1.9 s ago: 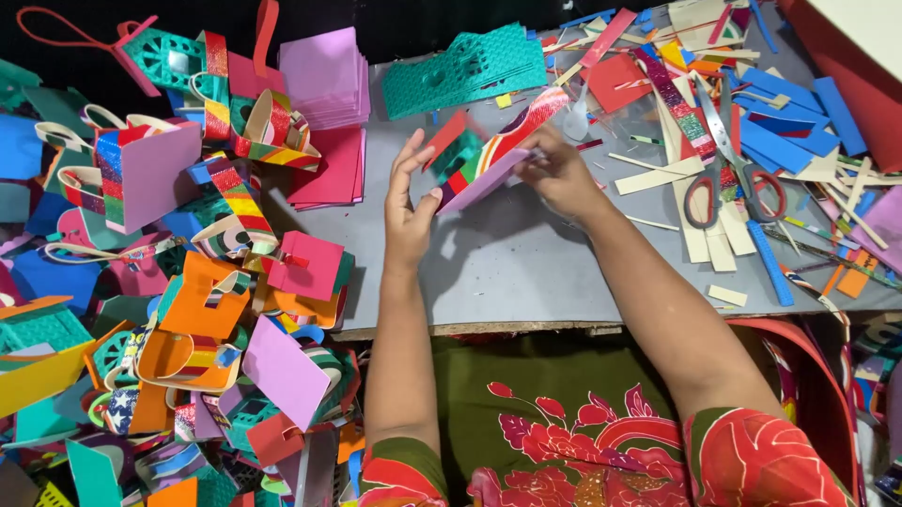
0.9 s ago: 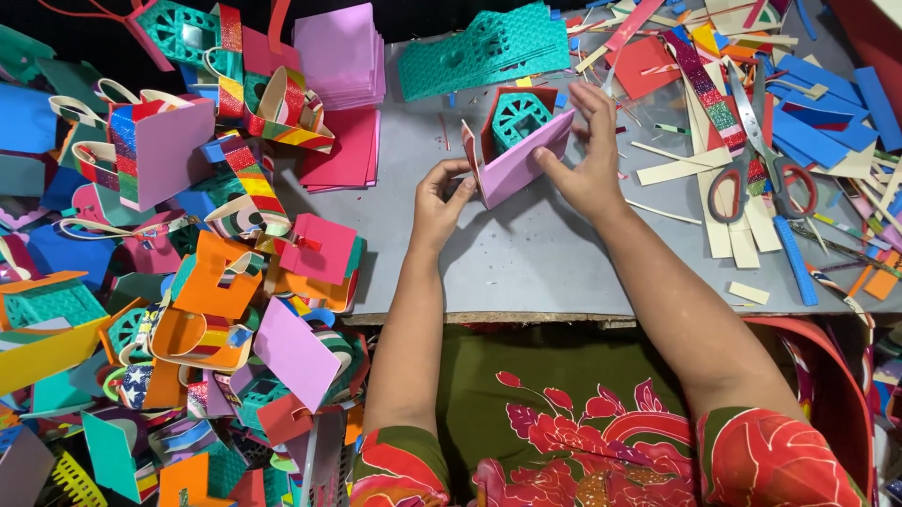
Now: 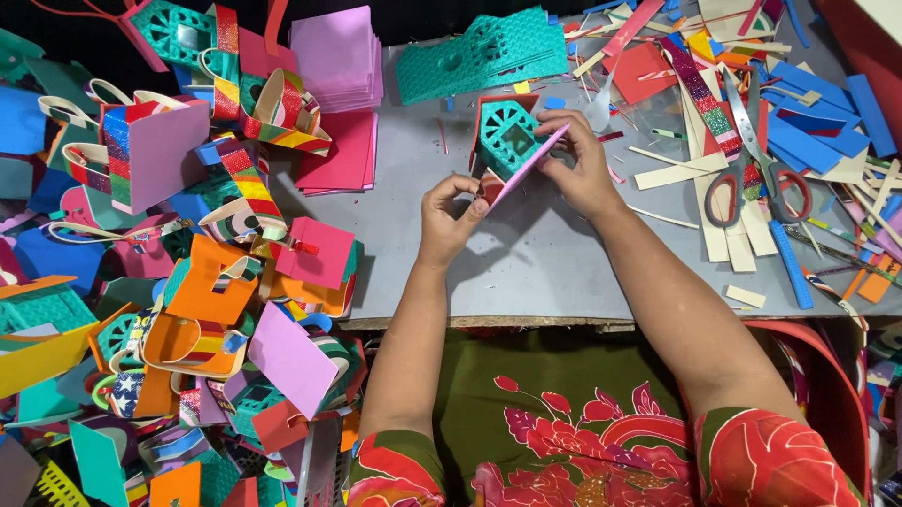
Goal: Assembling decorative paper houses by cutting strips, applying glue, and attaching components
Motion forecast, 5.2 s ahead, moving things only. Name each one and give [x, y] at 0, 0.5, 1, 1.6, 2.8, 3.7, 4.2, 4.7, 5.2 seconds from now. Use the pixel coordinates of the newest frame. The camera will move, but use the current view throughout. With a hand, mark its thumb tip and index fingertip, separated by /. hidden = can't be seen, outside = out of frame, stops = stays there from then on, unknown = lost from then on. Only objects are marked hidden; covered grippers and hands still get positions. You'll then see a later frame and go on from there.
teal foam house with red roof and lilac base: [516, 144] [515, 150] [513, 150] [544, 138] [547, 135] [528, 125] [499, 125] [483, 131] [484, 128]
scissors with grey and red handles: [754, 156] [754, 156] [754, 156] [754, 156] [754, 156] [760, 151] [763, 131] [580, 169] [543, 200]
left hand: [492, 199]/[482, 198] [488, 189]/[477, 201] [494, 192]/[481, 198] [501, 220]/[520, 208] [511, 208]/[506, 202] [503, 196]/[500, 190] [479, 187]/[474, 184] [444, 168]/[445, 162] [446, 169]/[448, 162]
right hand: [532, 157]/[534, 134] [535, 157]/[539, 143] [593, 130]/[583, 109] [634, 116]/[641, 86] [618, 127]/[612, 105] [759, 187]/[788, 177] [780, 168]/[792, 158] [592, 225]/[579, 191] [560, 237]/[562, 222]

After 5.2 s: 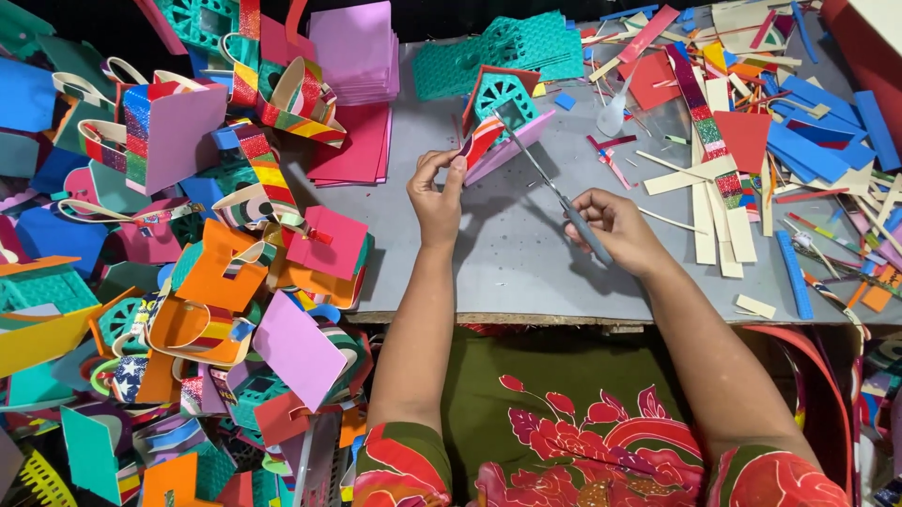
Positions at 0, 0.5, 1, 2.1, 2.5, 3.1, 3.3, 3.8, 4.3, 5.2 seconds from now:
teal foam house with red roof and lilac base: [503, 118] [510, 121] [512, 118] [515, 117] [518, 117] [507, 110] [509, 132] [514, 138] [534, 144] [534, 144]
scissors with grey and red handles: [555, 193] [555, 193] [552, 193] [710, 117] [695, 122] stops
small white glue bottle: [612, 115] [612, 115] [612, 115] [612, 115] [612, 115] [611, 106] [624, 94] [629, 117] [621, 124] [611, 130]
left hand: [463, 158]/[464, 152] [474, 160]/[474, 156] [474, 161]/[475, 156] [479, 161]/[477, 159] [485, 171]/[477, 170] [477, 171]/[476, 154] [475, 175]/[471, 150] [487, 187]/[484, 187] stops
right hand: [569, 231]/[571, 217] [565, 229]/[567, 218] [562, 231]/[562, 221] [667, 152]/[704, 139] [688, 161]/[703, 161] [598, 123]/[614, 130] [611, 107]/[626, 82] [623, 115]/[627, 102] [624, 119]/[613, 117] [610, 128]/[600, 126]

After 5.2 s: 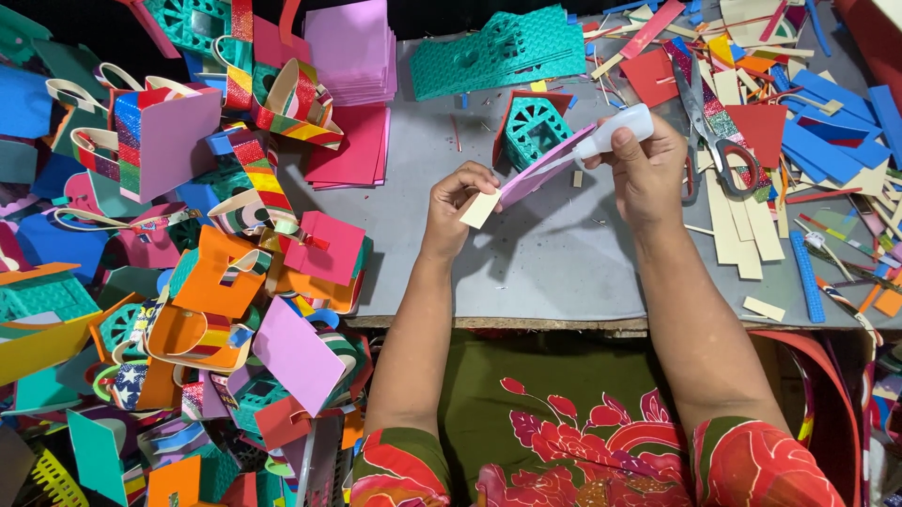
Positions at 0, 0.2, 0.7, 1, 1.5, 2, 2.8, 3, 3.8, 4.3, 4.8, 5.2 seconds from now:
teal foam house with red roof and lilac base: [538, 144] [538, 144] [538, 144] [539, 145] [538, 144] [538, 144] [540, 144] [539, 144] [531, 151] [529, 150] [522, 148] [519, 149]
small white glue bottle: [617, 131] [615, 132] [627, 127] [617, 133] [634, 125] [648, 118] [665, 112] [663, 112] [636, 105] [628, 108] stops
right hand: [617, 127]/[607, 125] [616, 128]/[606, 126] [627, 121]/[617, 121] [615, 128]/[607, 126] [631, 118]/[625, 117] [650, 111]/[643, 112] [666, 109]/[657, 106] [663, 109]/[655, 106] [625, 118]/[660, 77] [614, 131]/[668, 64] [555, 149]/[554, 121] [542, 151]/[544, 124]

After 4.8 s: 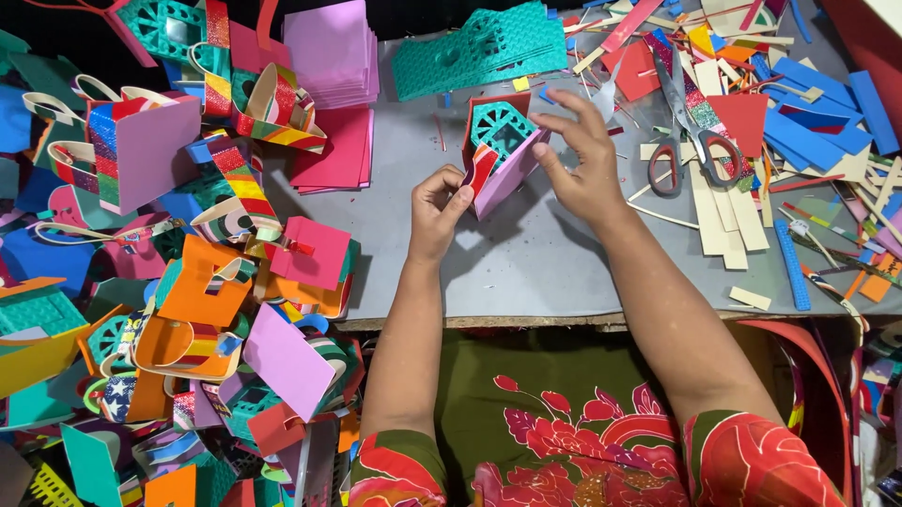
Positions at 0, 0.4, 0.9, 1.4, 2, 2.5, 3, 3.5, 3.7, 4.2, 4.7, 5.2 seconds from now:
left hand: [471, 191]/[469, 198] [475, 186]/[466, 199] [476, 188]/[466, 201] [478, 189]/[467, 201] [475, 201]/[495, 179] [514, 216]/[508, 173] [485, 185]/[502, 175] [473, 174]/[486, 144] [470, 175]/[480, 145] [475, 174]/[476, 164] [481, 175]/[482, 162] [482, 174]/[484, 155]
right hand: [534, 148]/[532, 120] [521, 150]/[522, 123] [517, 161]/[506, 149] [516, 162]/[501, 164] [519, 162]/[507, 166] [536, 155]/[541, 125] [597, 127]/[625, 81] [603, 108]/[605, 82] [605, 112]/[607, 89] [625, 103]/[620, 97] [608, 114]/[606, 107] [611, 113]/[607, 109]

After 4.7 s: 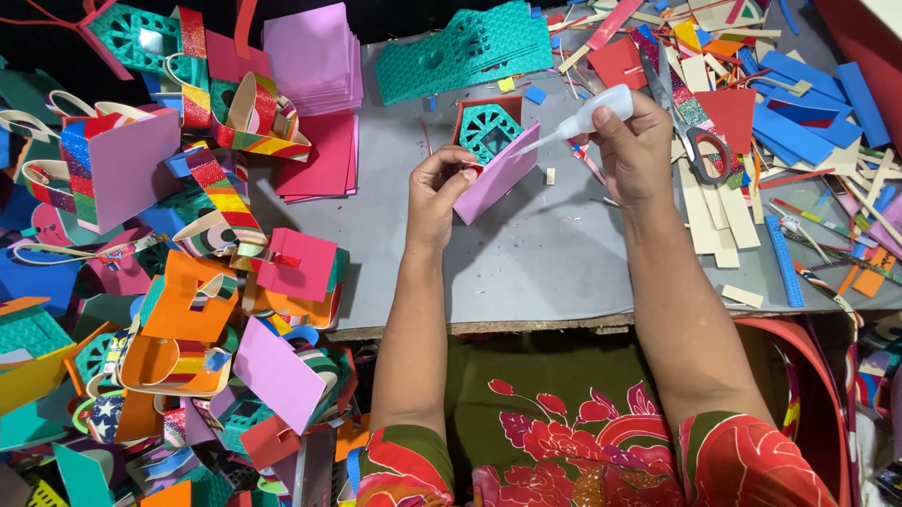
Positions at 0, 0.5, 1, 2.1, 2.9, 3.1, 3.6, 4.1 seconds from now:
small white glue bottle: [598, 111] [600, 111] [600, 112] [641, 85] [636, 82] [631, 84] [595, 95] [590, 101]
left hand: [471, 177]/[471, 164] [472, 176]/[472, 157] [471, 176]/[474, 155] [464, 174]/[466, 166] [471, 186]/[488, 170] [466, 188]/[489, 169] [499, 196]/[487, 168] [493, 193]/[490, 167]
right hand: [597, 112]/[595, 105] [600, 111]/[596, 106] [599, 112]/[596, 105] [654, 82]/[647, 73] [646, 84]/[643, 71] [633, 89]/[642, 71] [589, 112]/[616, 68] [582, 122]/[617, 61]

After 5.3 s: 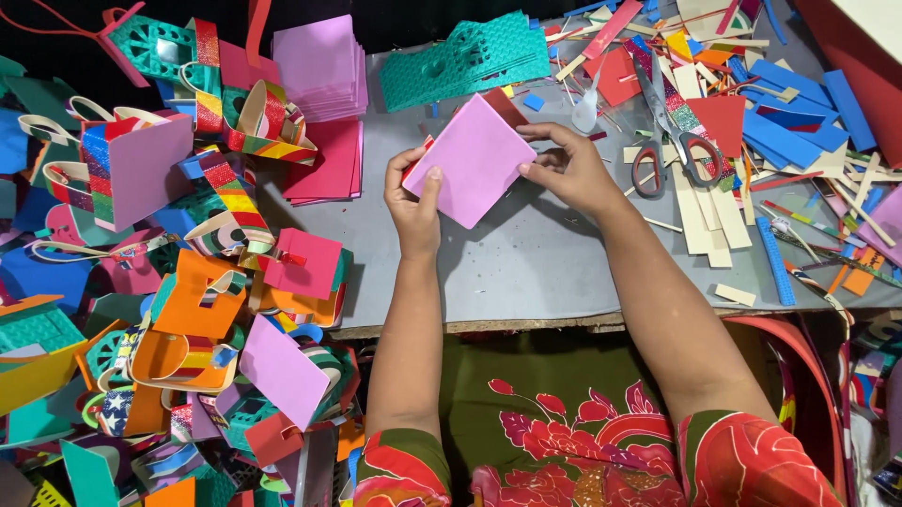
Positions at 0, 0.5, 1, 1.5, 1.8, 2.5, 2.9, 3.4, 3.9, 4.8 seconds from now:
teal foam house with red roof and lilac base: [471, 158] [469, 141] [469, 136] [460, 121] [493, 147] [456, 144] stops
left hand: [437, 169]/[424, 154] [442, 158]/[412, 137] [499, 193]/[413, 125] [489, 191]/[397, 123] [489, 190]/[439, 134] [418, 153]/[419, 136] [422, 155]/[430, 148] stops
right hand: [519, 168]/[519, 129] [519, 159]/[514, 121] [517, 163]/[512, 126] [526, 156]/[523, 126] [552, 164]/[540, 96] [569, 155]/[572, 163] [742, 72]/[734, 74] [718, 153]/[715, 130] [708, 165]/[706, 146] [781, 88]/[791, 85]

